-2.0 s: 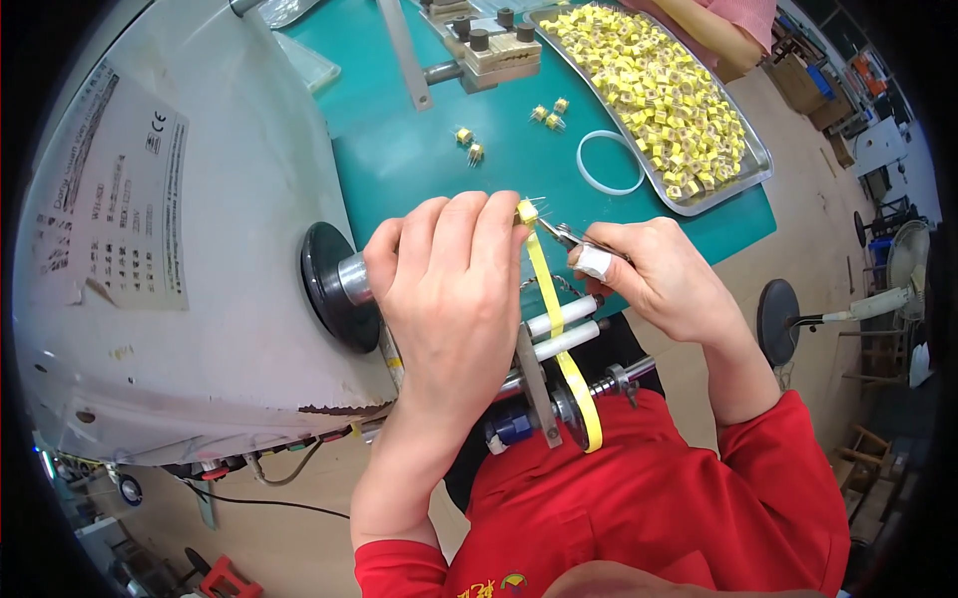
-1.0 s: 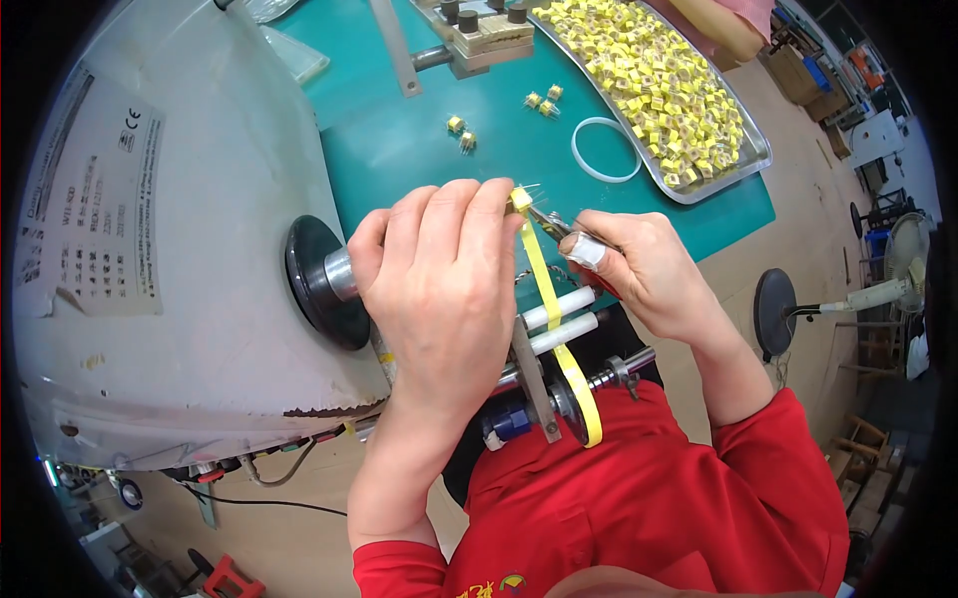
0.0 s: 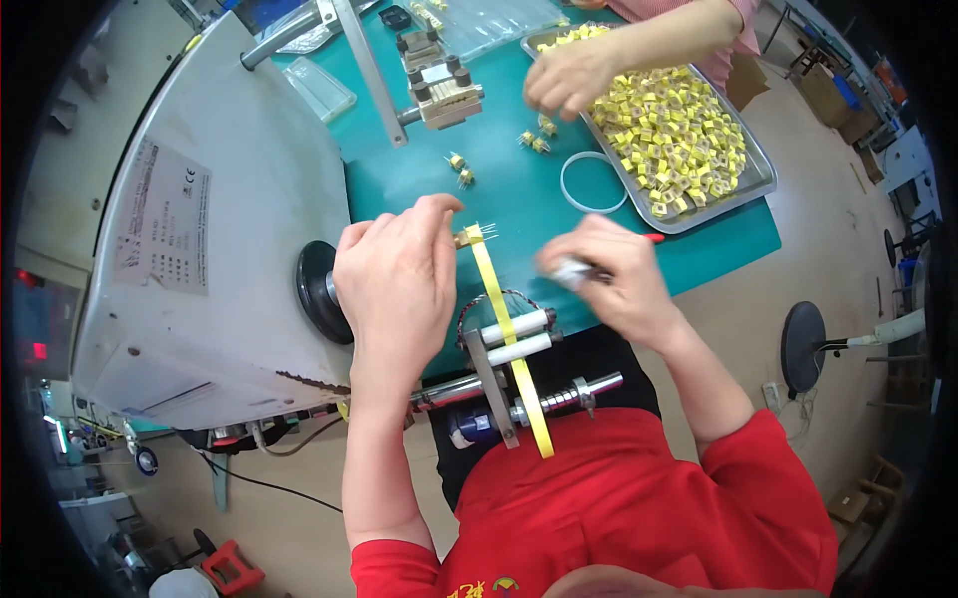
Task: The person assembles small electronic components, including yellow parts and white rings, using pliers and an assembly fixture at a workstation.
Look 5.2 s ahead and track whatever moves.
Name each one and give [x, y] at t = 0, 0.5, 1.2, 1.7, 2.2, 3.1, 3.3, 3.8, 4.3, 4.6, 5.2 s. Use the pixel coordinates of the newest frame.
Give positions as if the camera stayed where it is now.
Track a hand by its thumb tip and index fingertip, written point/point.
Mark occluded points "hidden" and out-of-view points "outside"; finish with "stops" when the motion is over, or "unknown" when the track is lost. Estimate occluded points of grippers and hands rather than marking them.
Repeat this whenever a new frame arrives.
small black snips: [590, 272] [513, 268] [522, 270] [525, 274] [523, 280] [514, 237] [526, 205] [545, 214] [555, 225] [542, 165] [522, 90]
small yellow pinned bobbin: [474, 235] [474, 235] [474, 235] [474, 235] [474, 235] [474, 235] [474, 235] [481, 234] [540, 206] hidden hidden
left hand: [446, 231]/[448, 215] [430, 210]/[423, 225] [439, 258]/[433, 230] [457, 253]/[442, 237] [447, 258]/[445, 234] [479, 290]/[457, 226] [447, 265]/[448, 219] [449, 253]/[449, 220] [425, 268]/[432, 225] [420, 271]/[434, 225] [433, 261]/[441, 220]
right hand: [567, 276]/[551, 263] [475, 288]/[472, 297] [480, 291]/[473, 294] [492, 287]/[501, 287] [494, 298]/[488, 294] [540, 240]/[533, 220] [498, 236]/[485, 200] [519, 235]/[485, 219] [561, 229]/[539, 206] [664, 93]/[647, 72] [528, 108]/[530, 102]

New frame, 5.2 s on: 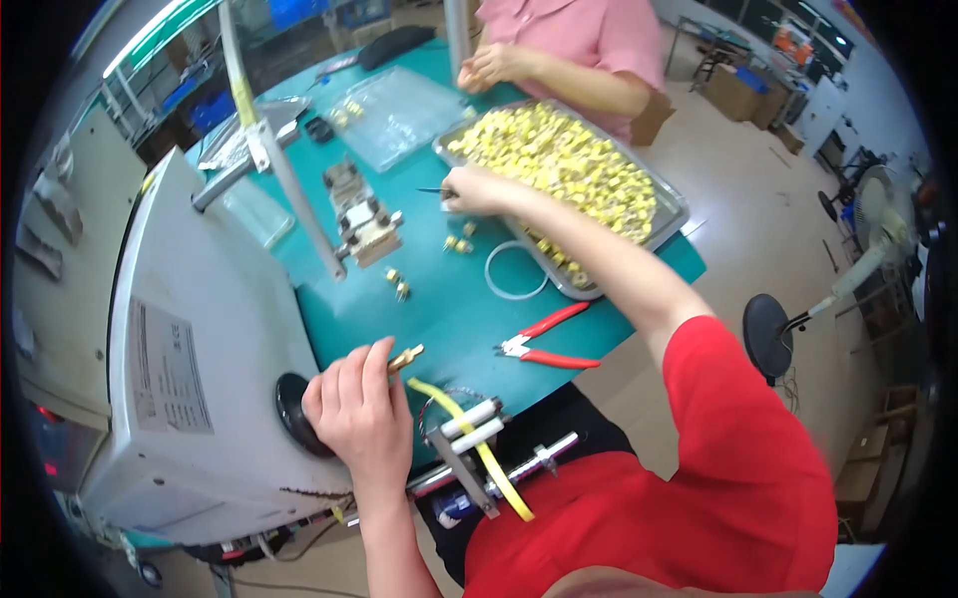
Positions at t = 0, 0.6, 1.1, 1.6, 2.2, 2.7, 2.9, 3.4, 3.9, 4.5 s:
small black snips: [439, 191] [431, 286] [448, 325] [469, 336] [491, 319] [476, 335] [460, 327] [451, 333] [487, 347] [479, 356]
left hand: [385, 373]/[384, 340] [389, 372]/[377, 342] [385, 373]/[371, 344] [391, 377]/[383, 350] [406, 381]/[398, 348] [393, 377]/[391, 343] [390, 379]/[390, 343] [398, 374]/[393, 340] [403, 369]/[397, 345] [406, 372]/[399, 347]
right hand: [446, 209]/[447, 201] [394, 318]/[391, 320] [434, 354]/[408, 338] [452, 351]/[422, 336] [455, 346]/[436, 333] [452, 347]/[429, 333] [444, 347]/[420, 332] [437, 353]/[416, 337] [467, 367]/[465, 365] [453, 381]/[439, 385]

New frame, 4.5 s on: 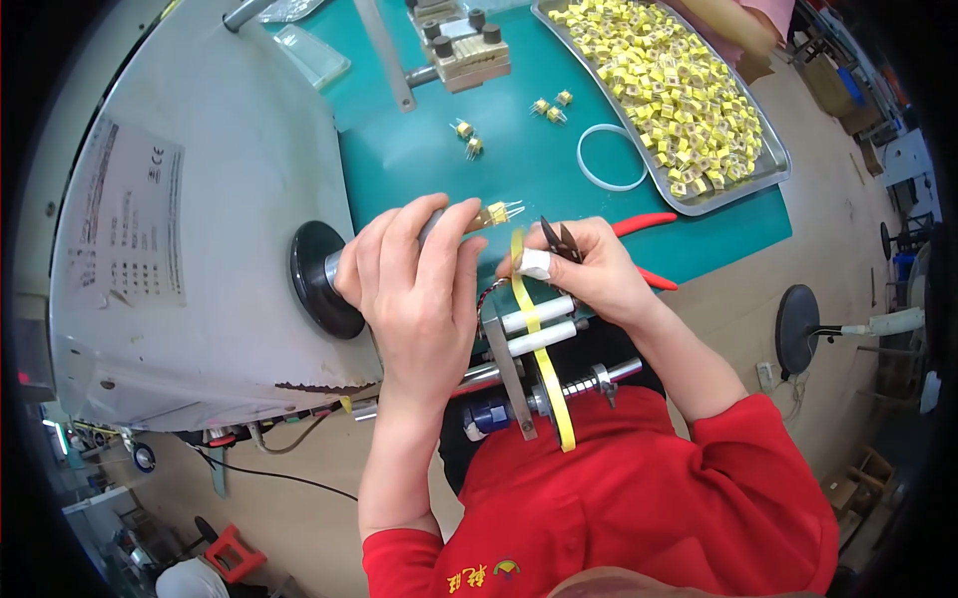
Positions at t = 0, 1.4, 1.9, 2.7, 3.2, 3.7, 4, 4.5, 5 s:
small black snips: [561, 242] [567, 261] [555, 245] [575, 294] [608, 270] [580, 234] [596, 283] [613, 292] hidden
yellow tape strip: [530, 314] [524, 295] [531, 297] [534, 303] [531, 306] [531, 306] [530, 307] [548, 352] [581, 404]
winding spindle with black wheel: [334, 274] [335, 273] [329, 273] [331, 274] [323, 279] [330, 271] [333, 274] [361, 272] [361, 272]
left hand: [472, 242]/[472, 208] [458, 253]/[465, 249] [460, 252]/[484, 215] [538, 239]/[480, 208] [455, 214]/[465, 208] [489, 249]/[470, 201] [473, 260]/[450, 191] [548, 264]/[563, 220] [608, 285]/[610, 265]
right hand: [523, 265]/[504, 267] [513, 267]/[504, 268] [513, 245]/[501, 248] [551, 273]/[509, 212] [542, 249]/[586, 257] [531, 218]/[503, 170] [540, 244]/[510, 215] [557, 263]/[539, 252] [599, 287]/[605, 273]

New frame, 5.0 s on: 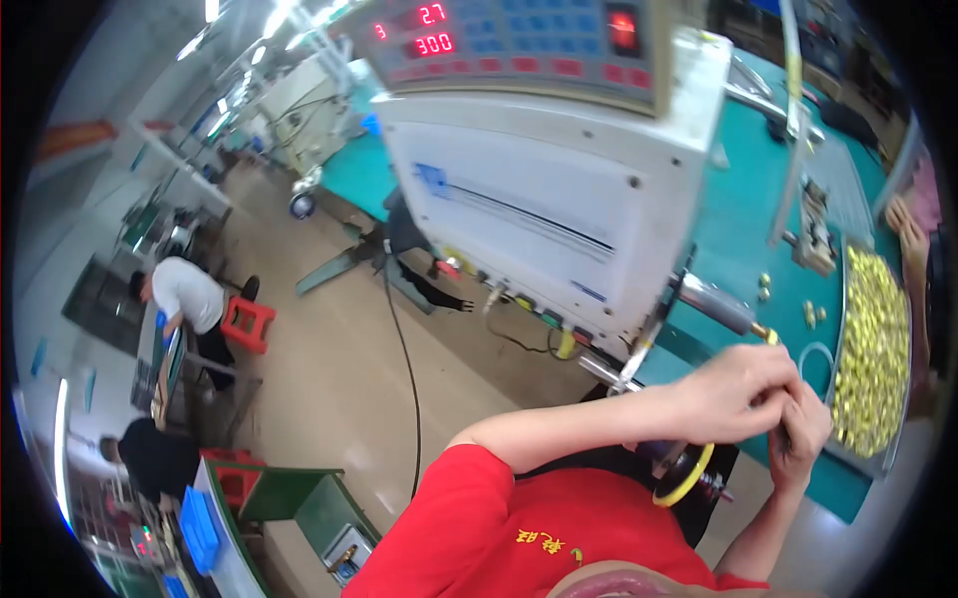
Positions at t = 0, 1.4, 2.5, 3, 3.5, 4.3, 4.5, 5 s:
small black snips: hidden [736, 434] [723, 429] [728, 429] [710, 443] [784, 387] [786, 373] [780, 347]
yellow tape strip: [693, 474] [693, 474] [724, 388] [736, 370] [731, 380] [729, 388] stops
winding spindle with black wheel: [698, 295] [698, 295] [698, 295] [698, 295] [698, 295] [675, 276] [672, 276] [665, 274]
left hand: [779, 400]/[785, 393] [708, 352]/[749, 337] [731, 381]/[748, 383] [735, 393]/[736, 383] [707, 400]/[721, 390] [738, 344]/[749, 315] [742, 347]/[746, 320] [734, 349]/[744, 317]
right hand: [760, 411]/[772, 403] [731, 405]/[746, 362] [727, 408]/[738, 377] [718, 413]/[747, 372] [728, 415]/[729, 396] [766, 361]/[771, 339] [762, 348]/[767, 327] [751, 333]/[777, 290]

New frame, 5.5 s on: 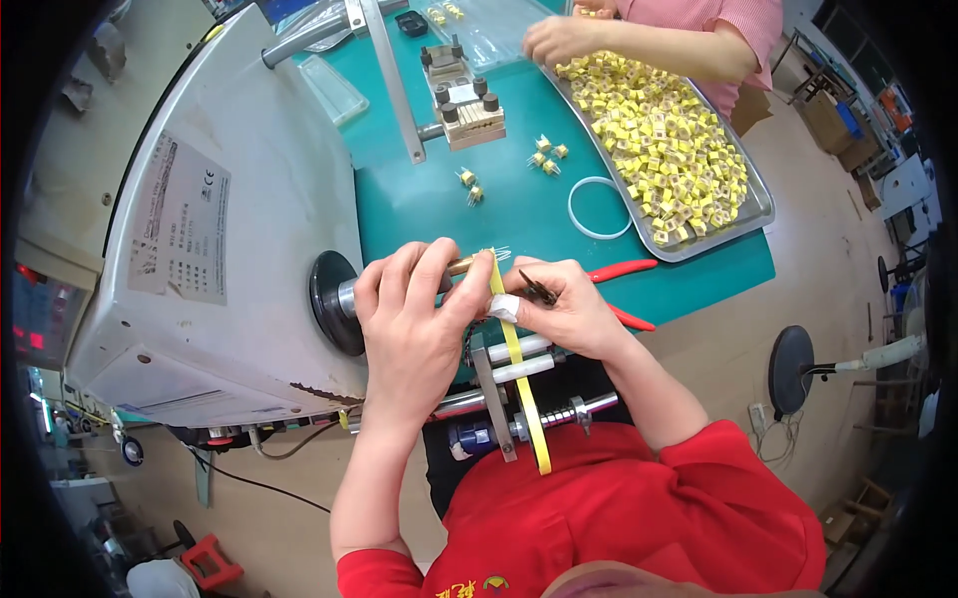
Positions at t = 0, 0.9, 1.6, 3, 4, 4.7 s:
small black snips: [537, 290] [527, 286] [515, 260] [558, 141] [547, 226] [555, 252]
left hand: [464, 299]/[481, 256] [460, 276]/[453, 254] [491, 297]/[464, 251] [456, 276]/[457, 245] stops
right hand: [497, 307]/[493, 300] [489, 299]/[482, 300] [525, 269]/[542, 256] [573, 149]/[557, 126] [496, 251]/[485, 231] [520, 256]/[506, 237]

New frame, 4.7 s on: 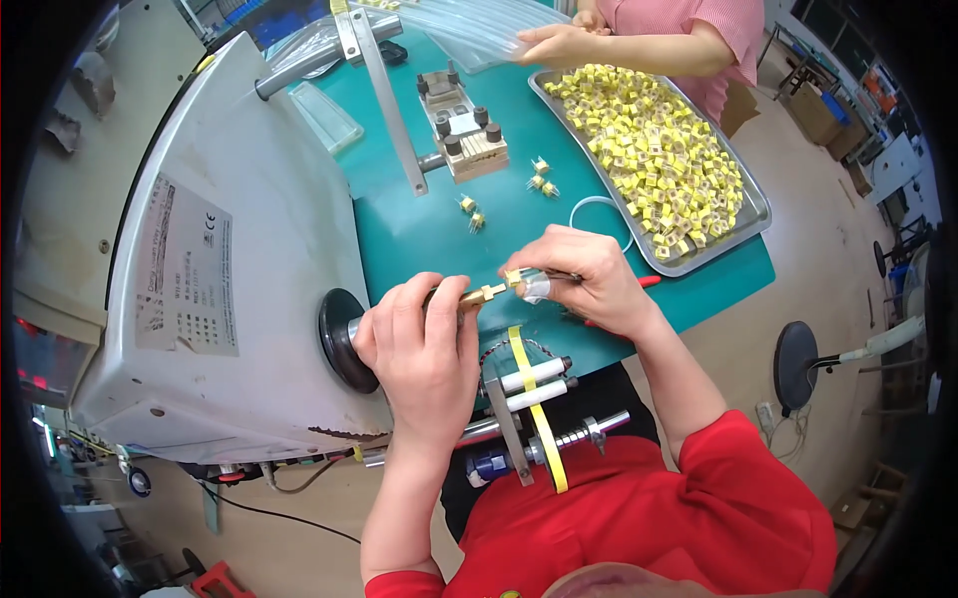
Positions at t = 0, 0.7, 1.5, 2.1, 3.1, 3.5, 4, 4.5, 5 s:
small black snips: [560, 277] [566, 293] [538, 326] [541, 322] [548, 323] [544, 324] [532, 328] [536, 327] [555, 288]
small yellow pinned bobbin: [513, 278] [489, 290] stops
yellow tape strip: [527, 377] [527, 377] [519, 359] [522, 364] [523, 369] [521, 368] [519, 372] [523, 370] [518, 365]
left hand: [460, 309]/[460, 283] [464, 311]/[460, 284] [454, 327]/[455, 290] [477, 321]/[481, 286] [476, 324]/[489, 290] [477, 319]/[487, 287] [451, 315]/[474, 284] [457, 308]/[461, 280] [486, 331]/[474, 284]
right hand: [525, 283]/[511, 265] [538, 307]/[527, 286] [496, 324]/[486, 334] [508, 315]/[503, 321] [509, 332]/[500, 334] [502, 341]/[495, 340] [499, 346]/[486, 338] [503, 338]/[501, 329] [543, 306]/[563, 280]

